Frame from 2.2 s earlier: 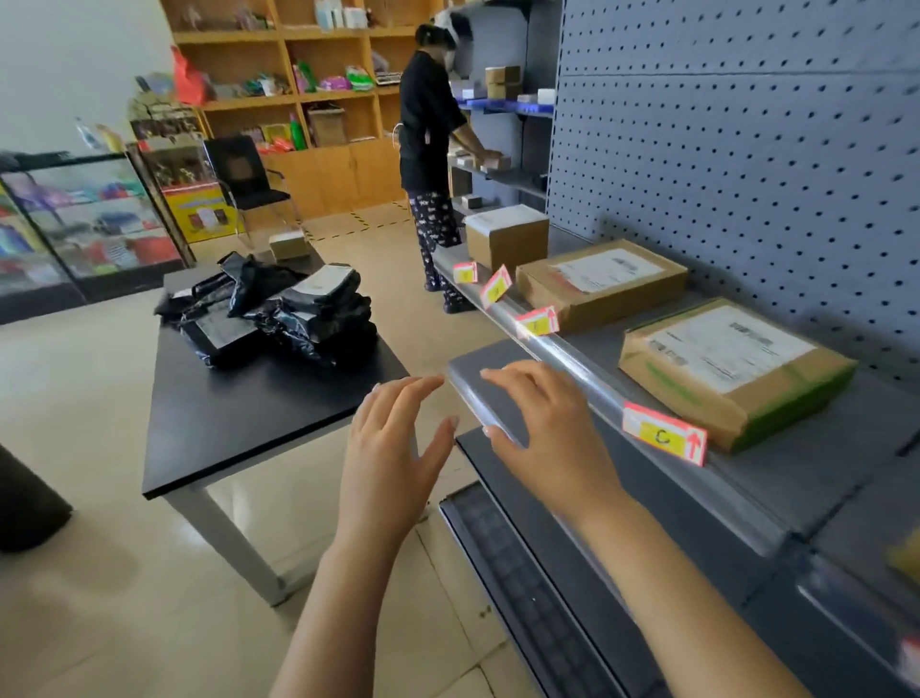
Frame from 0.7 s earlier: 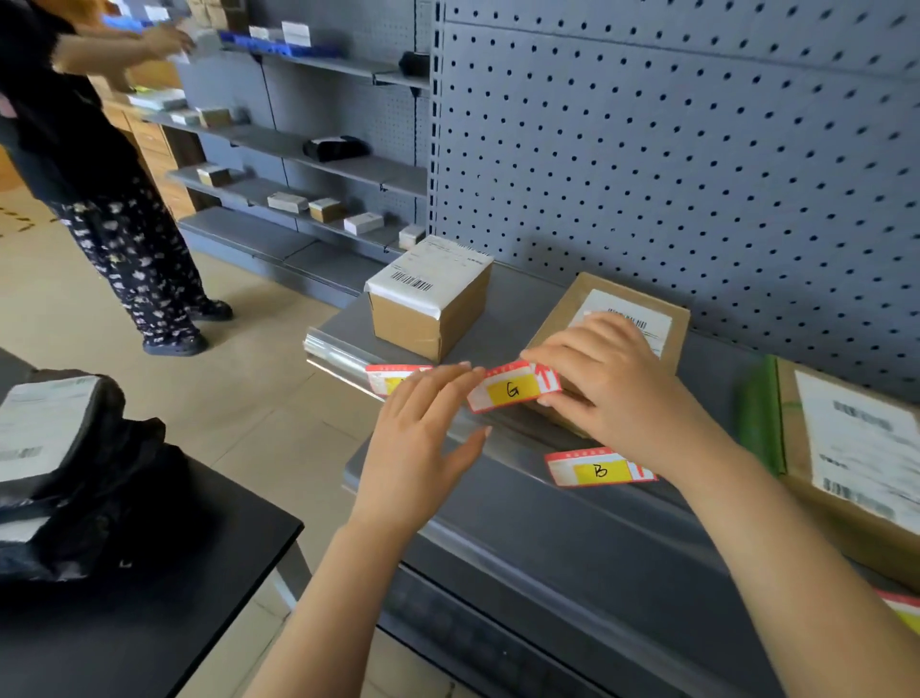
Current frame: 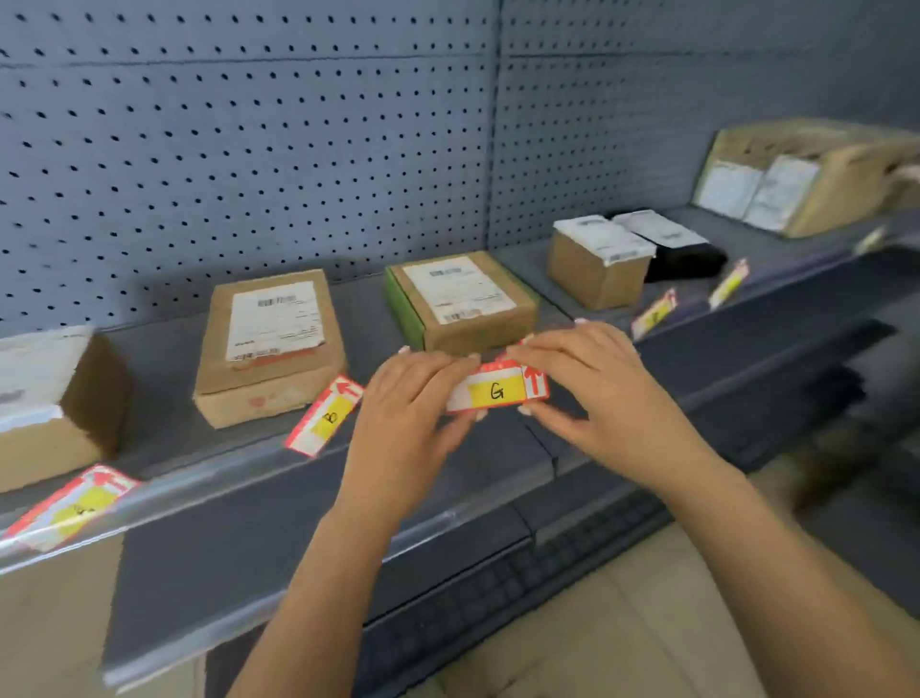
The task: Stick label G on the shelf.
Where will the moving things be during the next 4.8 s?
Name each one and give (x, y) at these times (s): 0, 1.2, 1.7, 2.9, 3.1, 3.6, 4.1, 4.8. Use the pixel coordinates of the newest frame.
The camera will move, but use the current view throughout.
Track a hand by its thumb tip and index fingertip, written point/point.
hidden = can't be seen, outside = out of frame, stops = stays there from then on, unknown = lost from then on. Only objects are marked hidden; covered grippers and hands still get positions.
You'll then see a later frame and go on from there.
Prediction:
red and yellow label G: (497, 387) outside outside outside outside outside outside outside
left hand: (477, 407)/(471, 361) outside outside (912, 223)/(904, 210) (917, 223)/(909, 208) (898, 228)/(901, 214) (894, 232)/(907, 215) (905, 228)/(903, 214)
right hand: (525, 403)/(512, 352) outside outside outside outside outside outside outside

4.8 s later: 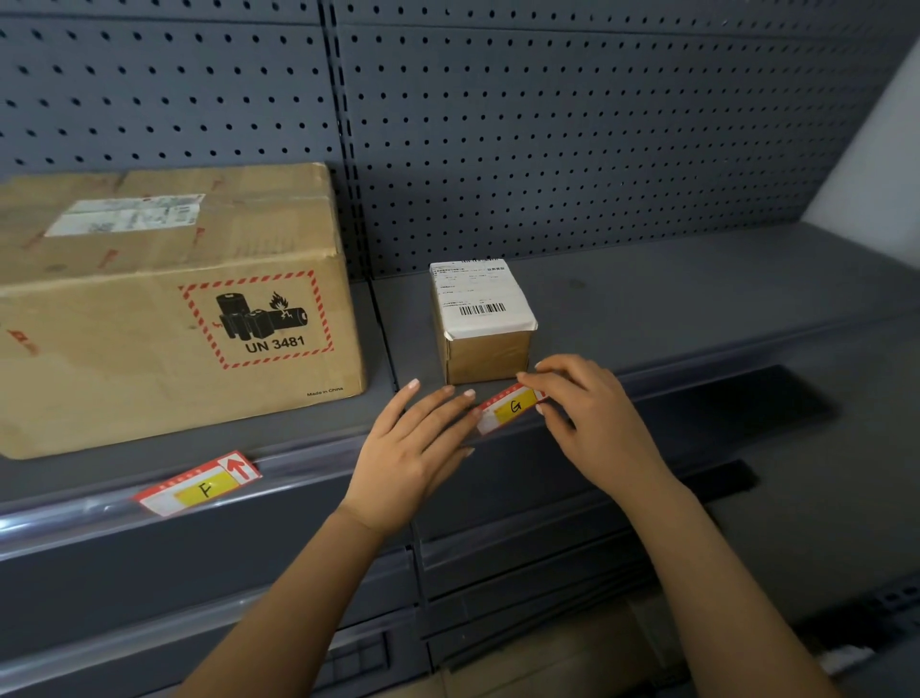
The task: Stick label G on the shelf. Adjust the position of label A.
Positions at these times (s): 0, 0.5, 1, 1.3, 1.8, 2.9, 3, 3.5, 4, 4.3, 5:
left hand: (467, 435)/(471, 402) (462, 443)/(471, 405) (321, 545)/(291, 493) outside/(8, 656) unknown
right hand: (544, 408)/(524, 376) (544, 402)/(531, 384) (378, 491)/(365, 463) (151, 641)/(123, 600) unknown

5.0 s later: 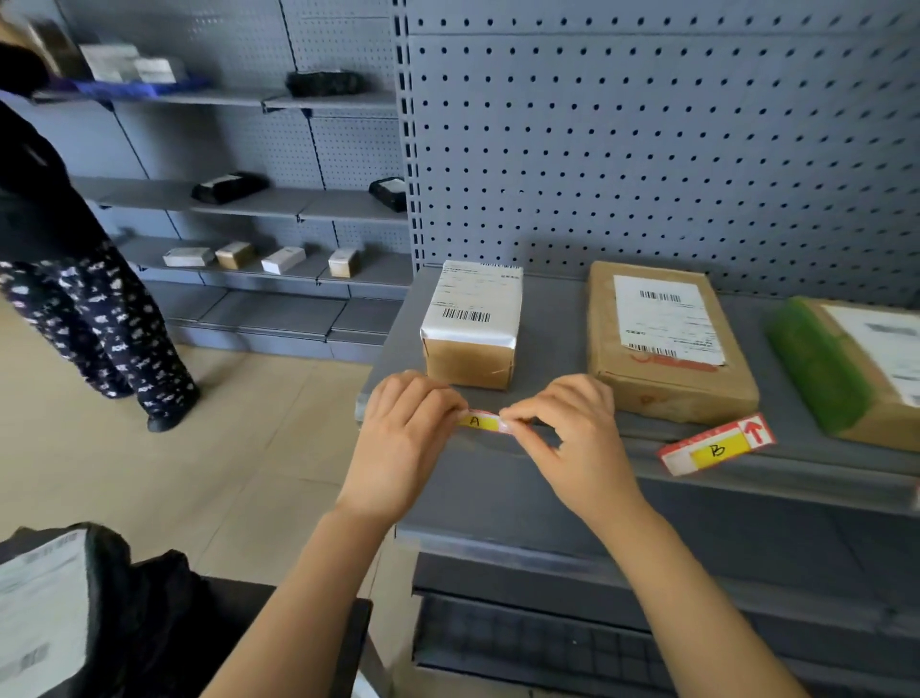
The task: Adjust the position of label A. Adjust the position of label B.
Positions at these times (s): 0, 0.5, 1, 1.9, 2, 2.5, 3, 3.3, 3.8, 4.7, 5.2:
red and yellow label B: (716, 445) (716, 445) (716, 445) (716, 445) (717, 447) (723, 460) (725, 462) (714, 450) (661, 457) (660, 462) (636, 458)
left hand: (458, 400)/(454, 401) (445, 441)/(451, 408) (436, 454)/(453, 410) (524, 488)/(535, 425) (562, 488)/(571, 427) (699, 474)/(695, 440) (716, 453)/(694, 442) (701, 436)/(698, 435) (634, 445)/(649, 432) (644, 460)/(650, 443) (773, 525)/(772, 479)
right hand: (507, 416)/(504, 422) (506, 424)/(500, 419) (514, 432)/(503, 418) (636, 473)/(626, 427) (671, 469)/(658, 424) (761, 453)/(749, 445) (769, 447)/(746, 444) (753, 444)/(742, 437) (704, 451)/(696, 445) (717, 471)/(693, 447) (858, 541)/(848, 505)

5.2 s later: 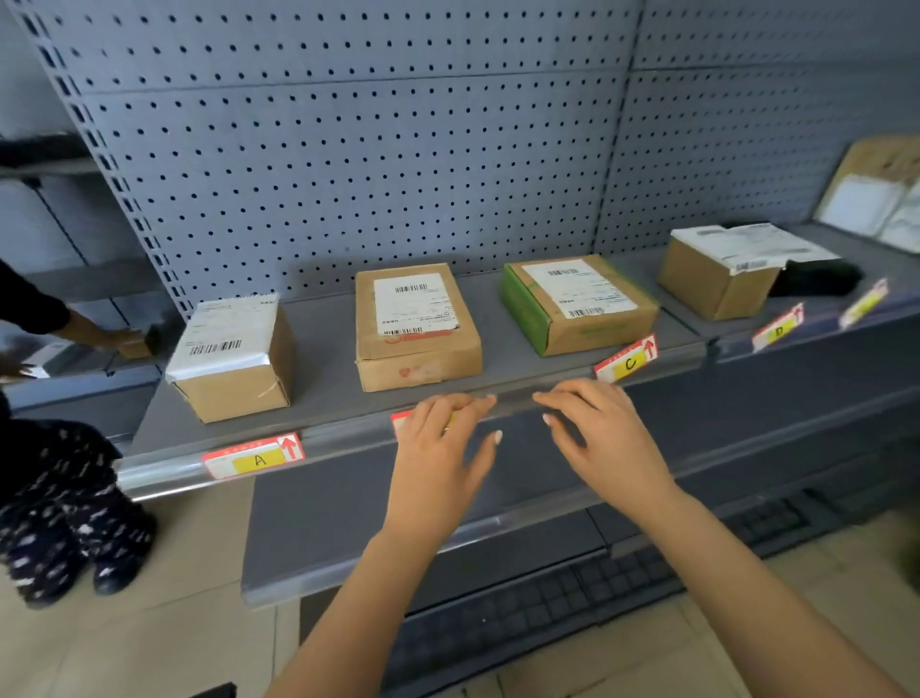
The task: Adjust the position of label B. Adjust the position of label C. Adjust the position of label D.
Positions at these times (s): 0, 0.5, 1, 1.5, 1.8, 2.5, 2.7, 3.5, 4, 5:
red and yellow label C: (627, 360) (626, 361) (619, 370) (622, 363) (612, 371) stops
red and yellow label D: (778, 328) (778, 328) (778, 328) (778, 328) (778, 328) (778, 328) (778, 328) (769, 329) (749, 340) (729, 351)
left hand: (493, 430)/(488, 398) (622, 385)/(609, 365) (615, 362)/(605, 348) (612, 356)/(607, 352) (588, 369)/(596, 353) (585, 392)/(593, 364) (595, 398)/(601, 360) (782, 345)/(771, 320) (765, 338)/(752, 320) (740, 359)/(740, 334)
right hand: (553, 419)/(540, 396) (655, 366)/(645, 352) (648, 358)/(642, 351) (648, 348)/(638, 346) (640, 352)/(632, 354) (645, 368)/(631, 362) (652, 373)/(636, 358) (822, 331)/(810, 316) (790, 319)/(792, 318) (776, 337)/(767, 331)

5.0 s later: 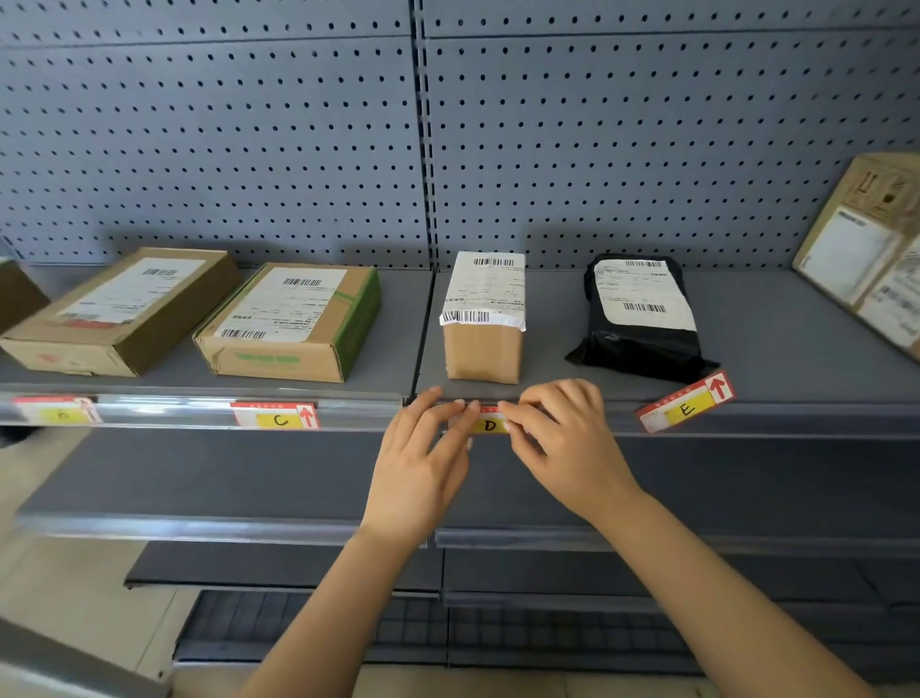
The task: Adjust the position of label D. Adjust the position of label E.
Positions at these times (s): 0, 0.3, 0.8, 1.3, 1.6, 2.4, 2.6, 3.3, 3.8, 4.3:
red and yellow label E: (684, 403) (684, 403) (684, 403) (685, 407) (671, 405) (663, 413) (660, 416) (660, 420) (668, 423) (668, 423)
left hand: (462, 435)/(469, 404) (462, 451)/(469, 404) (531, 472)/(538, 420) (660, 416)/(657, 377) (665, 413)/(656, 388) (641, 420)/(648, 389) (640, 429)/(649, 398) (629, 455)/(652, 406) (698, 564)/(722, 509) outside
right hand: (516, 419)/(507, 408) (517, 425)/(504, 407) (603, 471)/(592, 435) (722, 416)/(710, 380) (714, 387)/(704, 374) (702, 401)/(694, 392) (705, 408)/(696, 397) (724, 435)/(697, 405) (806, 566)/(784, 516) outside

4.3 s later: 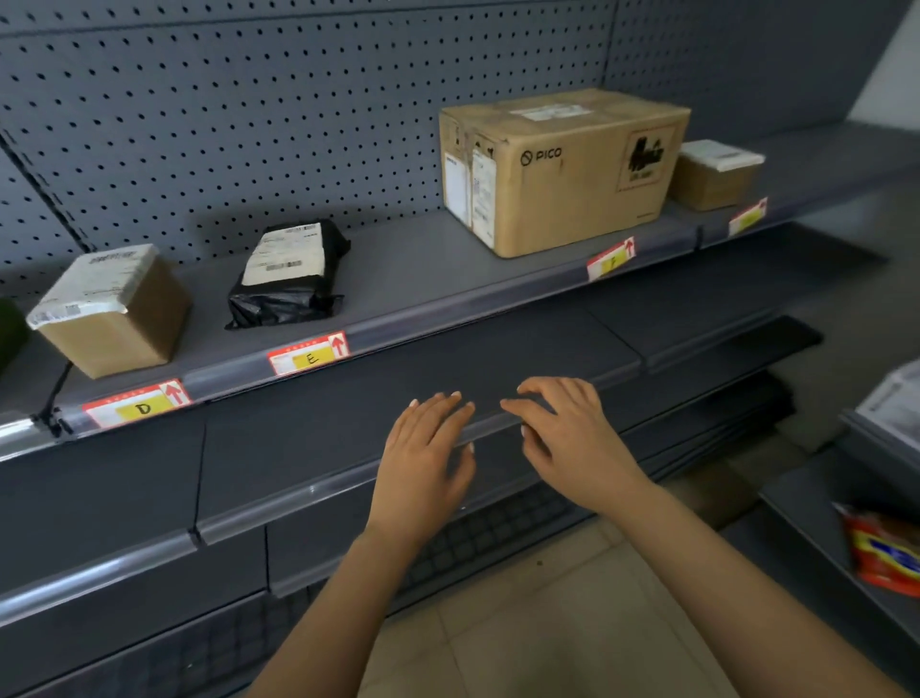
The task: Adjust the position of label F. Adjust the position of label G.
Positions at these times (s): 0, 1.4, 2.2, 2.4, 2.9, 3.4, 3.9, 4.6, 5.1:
red and yellow label F: (611, 259) (609, 259) (600, 271) (598, 272) (597, 274) (583, 280) stops
left hand: (469, 446)/(470, 408) (598, 268)/(595, 248) (588, 267)/(586, 256) (584, 277)/(587, 257) (590, 280)/(590, 257) (669, 236)/(671, 216) (730, 229)/(731, 211) (730, 224)/(730, 207) (725, 220)/(725, 213)
right hand: (529, 430)/(509, 401) (629, 257)/(619, 235) (619, 254)/(622, 253) (621, 253)/(620, 250) (627, 264)/(620, 254) (692, 253)/(689, 235) (765, 233)/(766, 210) (762, 211)/(756, 202) (754, 213)/(750, 206)

